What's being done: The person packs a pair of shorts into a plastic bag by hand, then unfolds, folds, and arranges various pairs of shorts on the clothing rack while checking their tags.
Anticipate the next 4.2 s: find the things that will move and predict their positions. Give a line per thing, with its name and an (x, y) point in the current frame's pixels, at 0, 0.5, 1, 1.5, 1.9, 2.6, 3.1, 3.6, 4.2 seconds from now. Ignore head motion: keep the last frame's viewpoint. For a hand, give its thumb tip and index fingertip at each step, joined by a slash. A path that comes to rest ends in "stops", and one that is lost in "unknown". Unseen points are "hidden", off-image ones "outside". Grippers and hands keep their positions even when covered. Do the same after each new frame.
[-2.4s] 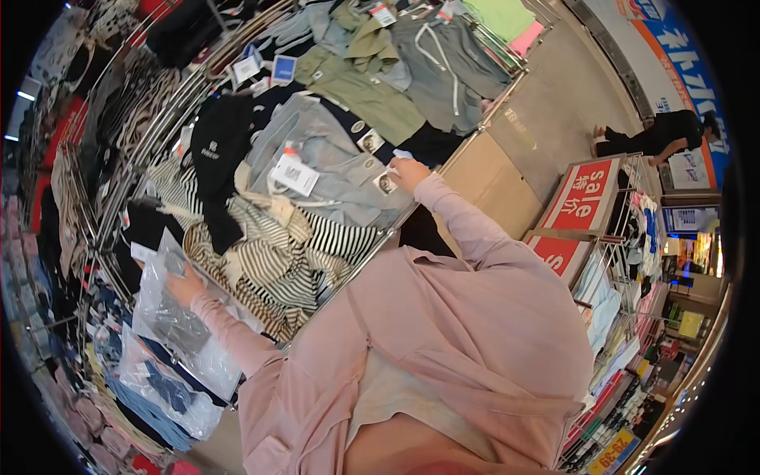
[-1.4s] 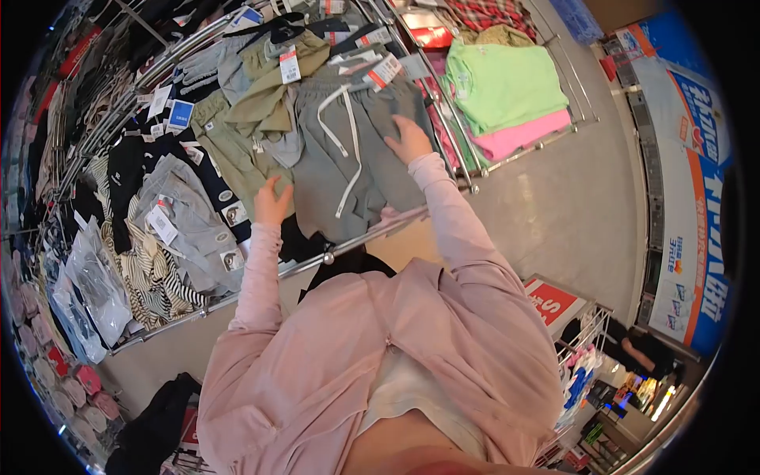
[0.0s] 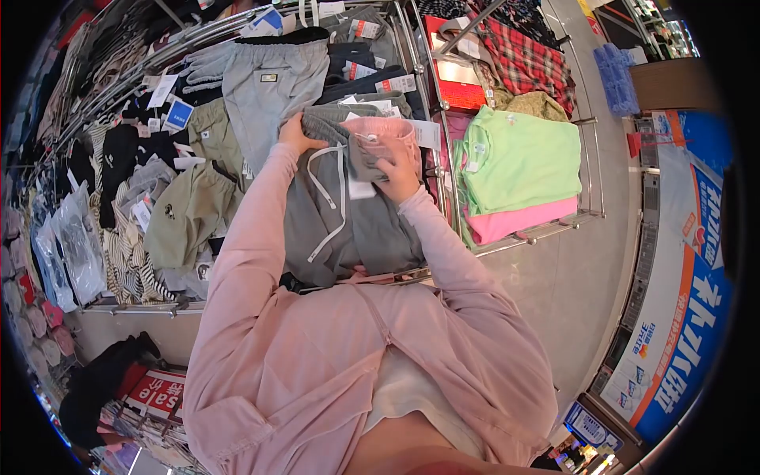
gray shorts with white drawstring: (350, 208) (351, 203) (359, 216) (361, 227) (362, 220) (360, 222) (360, 208) (358, 189) (350, 230)
pink shorts: (382, 133) (369, 140) (369, 140) (369, 140) (364, 136) (352, 142) (355, 125) (350, 109) (348, 130)
sage green shorts with white tag: (338, 113) (338, 113) (338, 113) (338, 113) (338, 113) (338, 113) (357, 100) (347, 85) (352, 103)
left hand: (322, 143)/(300, 109) (319, 196)/(318, 184) (331, 197)/(321, 186) (331, 198)/(322, 184) (334, 177)/(323, 154) (323, 179)/(314, 165) (329, 156)/(321, 140) (324, 140)/(304, 121) (341, 179)/(333, 152)
right hand: (380, 175)/(382, 162) (403, 191)/(408, 181) (392, 182)/(407, 155) (397, 186)/(406, 174) (390, 173)/(412, 142) (390, 161)/(395, 140) (387, 134)/(405, 111) (388, 128)/(406, 106) (365, 169)/(359, 144)

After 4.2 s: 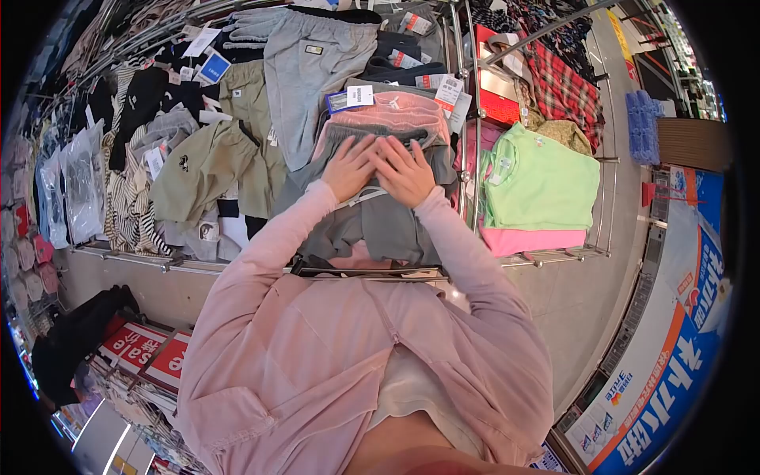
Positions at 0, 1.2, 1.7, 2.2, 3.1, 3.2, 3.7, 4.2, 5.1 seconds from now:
gray shorts with white drawstring: (370, 214) (368, 191) (369, 189) (369, 189) (370, 198) stops
pink shorts: (386, 115) (387, 104) (392, 104) (388, 108) (400, 133) stops
sage green shorts with white tag: (398, 89) (389, 88) (399, 89) (391, 97) (389, 116) stops
navy shorts with white drawstring: (404, 74) (404, 74) (404, 74) (404, 74) (388, 93) (386, 96) (388, 106) stops
light gray pants with black waistband: (311, 65) (311, 65) (311, 65) (311, 65) (311, 65) (311, 65) (300, 41) (297, 34) (308, 61)
left hand: (368, 163)/(367, 134) (354, 142)/(379, 96) (359, 135)/(386, 81) (357, 135)/(370, 93) (360, 80)/(368, 67) (357, 89)/(360, 81) (363, 61)/(351, 47) (344, 51)/(345, 33) (370, 125)/(387, 83)
right hand: (396, 157)/(396, 131) (411, 148)/(412, 93) (417, 144)/(415, 93) (416, 142)/(417, 105) (425, 92)/(429, 79) (424, 92)/(428, 77) (417, 77)/(409, 58) (424, 73)/(412, 37) (420, 144)/(421, 83)

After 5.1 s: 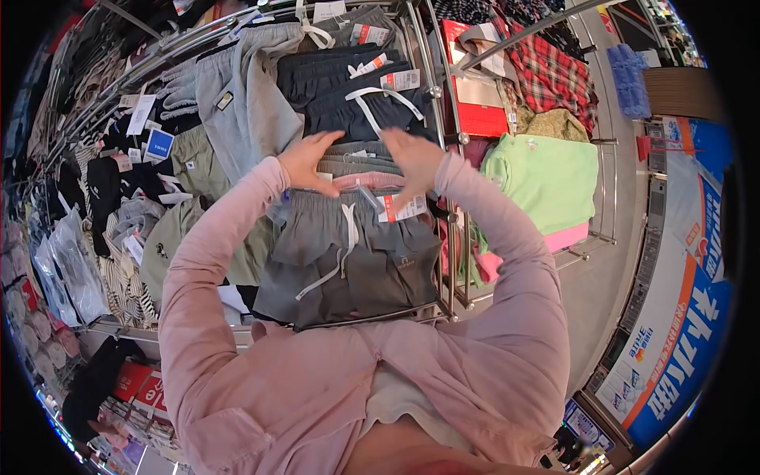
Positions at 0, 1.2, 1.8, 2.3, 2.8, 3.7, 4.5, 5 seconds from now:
gray shorts with white drawstring: (353, 255) (339, 300) (323, 362) (175, 263) (180, 231) stops
pink shorts: (366, 180) hidden (292, 343) (213, 356) (172, 318) stops
sage green shorts with white tag: (360, 165) (382, 239) (293, 327) (165, 190) (197, 172) hidden hidden hidden
sage green shorts with blue tag: (362, 151) (407, 222) (360, 312) (285, 342) (303, 270) (313, 292) stops
navy shorts with white drawstring: (362, 113) (362, 113) (362, 113) (362, 113) (362, 113) (361, 160) (359, 183) (368, 212)
black shorts with white logo: hidden hidden hidden (246, 264) (294, 222) (231, 162) stops
left hand: (334, 188)/(344, 131) (351, 275)/(360, 221) (261, 398)/(261, 374) (97, 212)/(76, 177) (270, 214)/(269, 201) (331, 195)/(331, 179) (329, 145)/(315, 125) (341, 199)/(355, 192)
right hand: (394, 202)/(384, 124) (379, 300)/(373, 279) (346, 384)/(307, 356) (148, 208)/(113, 158) (324, 281)/(329, 266) (407, 185)/(405, 180) (402, 127)/(400, 113) (400, 164)/(395, 150)

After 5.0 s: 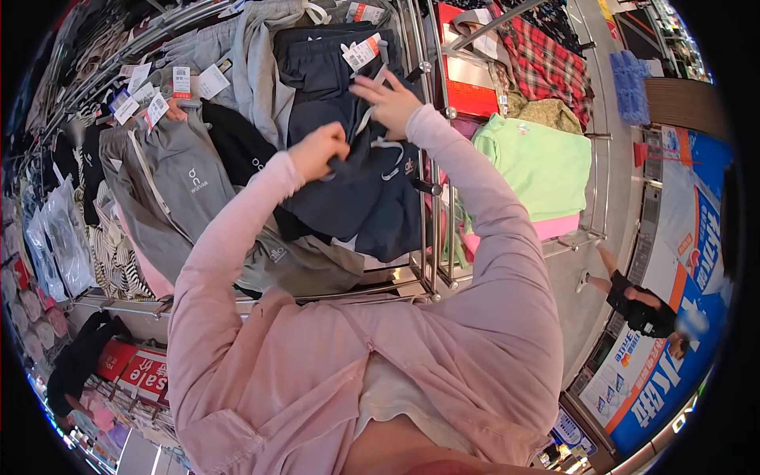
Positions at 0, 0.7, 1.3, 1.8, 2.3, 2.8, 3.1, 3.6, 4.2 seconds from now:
gray shorts with white drawstring: (169, 188) (169, 188) (169, 188) (169, 188) (169, 188) (169, 188) (169, 188) (171, 200) (173, 226)
navy shorts with white drawstring: (354, 184) (355, 384) (327, 469) (334, 227) (337, 154) (330, 145) (323, 154) (333, 143) (333, 143)
left hand: (326, 165)/(340, 158) (310, 382)/(305, 367) (234, 449)/(256, 472) (288, 140)/(287, 104) (303, 80)/(298, 62) (337, 79)/(352, 53) (311, 84)/(315, 50) (123, 164)/(103, 166) (150, 195)/(142, 167)
right hand: (386, 135)/(382, 121) (439, 360)/(420, 343) (474, 459)/(458, 469) (404, 141)/(378, 118) (379, 68)/(368, 36) (344, 71)/(364, 44) (354, 82)/(375, 60) (177, 161)/(188, 144) (170, 174)/(165, 153)

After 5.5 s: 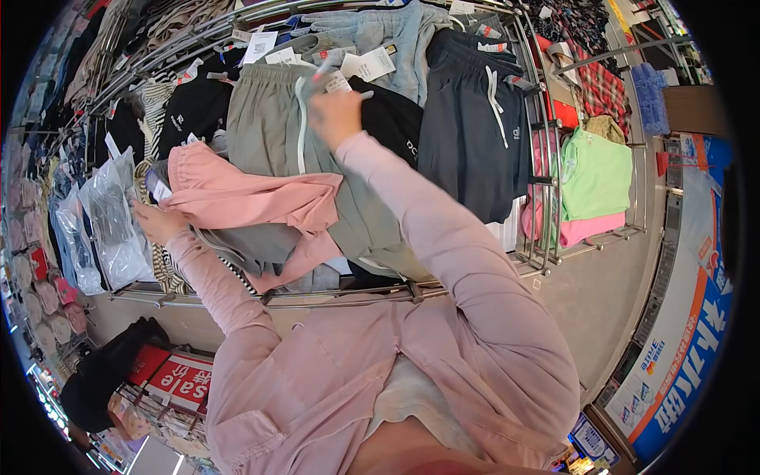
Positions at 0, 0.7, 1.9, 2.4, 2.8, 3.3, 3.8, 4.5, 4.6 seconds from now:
gray shorts with white drawstring: (252, 247) (274, 261) stops
pink shorts: (249, 199) (265, 222) stops
sage green shorts with white tag: (285, 131) (306, 156) (323, 140) (346, 160) (458, 252) (613, 405) (666, 327) (539, 244) (496, 204)
left hand: (167, 203)/(141, 195) (256, 120)/(244, 105) (250, 113)/(248, 99) (250, 123)/(236, 112) unknown
right hand: (317, 124)/(318, 112) (326, 107)/(320, 107) (325, 70)/(312, 70) (354, 58)/(348, 55) unknown

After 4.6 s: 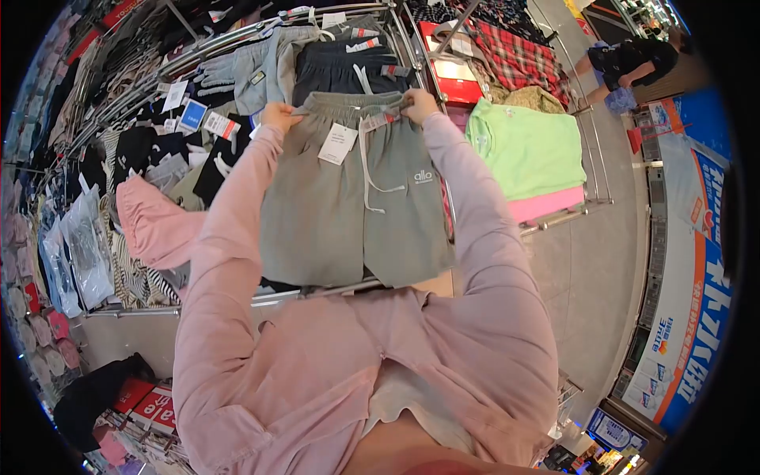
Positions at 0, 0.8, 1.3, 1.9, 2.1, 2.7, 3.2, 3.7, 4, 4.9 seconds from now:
sage green shorts with white tag: (356, 190) (326, 161) (401, 178) stops
sage green shorts with blue tag: (241, 241) (241, 241) (256, 244) (192, 293) (126, 329) (220, 345) (350, 223) (353, 153) (355, 160) (351, 171)
left hand: (303, 118)/(294, 110) (244, 215)/(236, 201) (253, 231)/(245, 231) (161, 303)/(165, 282) (124, 339)/(130, 293) (196, 247)/(164, 201) (274, 194)/(269, 181) (312, 147)/(299, 139) (324, 218)/(317, 224) (321, 231)/(320, 232)
right hand: (402, 111)/(401, 99) (404, 249)/(411, 236) (314, 218)/(314, 191) (281, 206)/(288, 170) (203, 266)/(190, 210) (389, 195)/(426, 144) (426, 168)/(433, 150) (397, 144)/(414, 122) (420, 218)/(427, 214) (414, 221)/(417, 214)

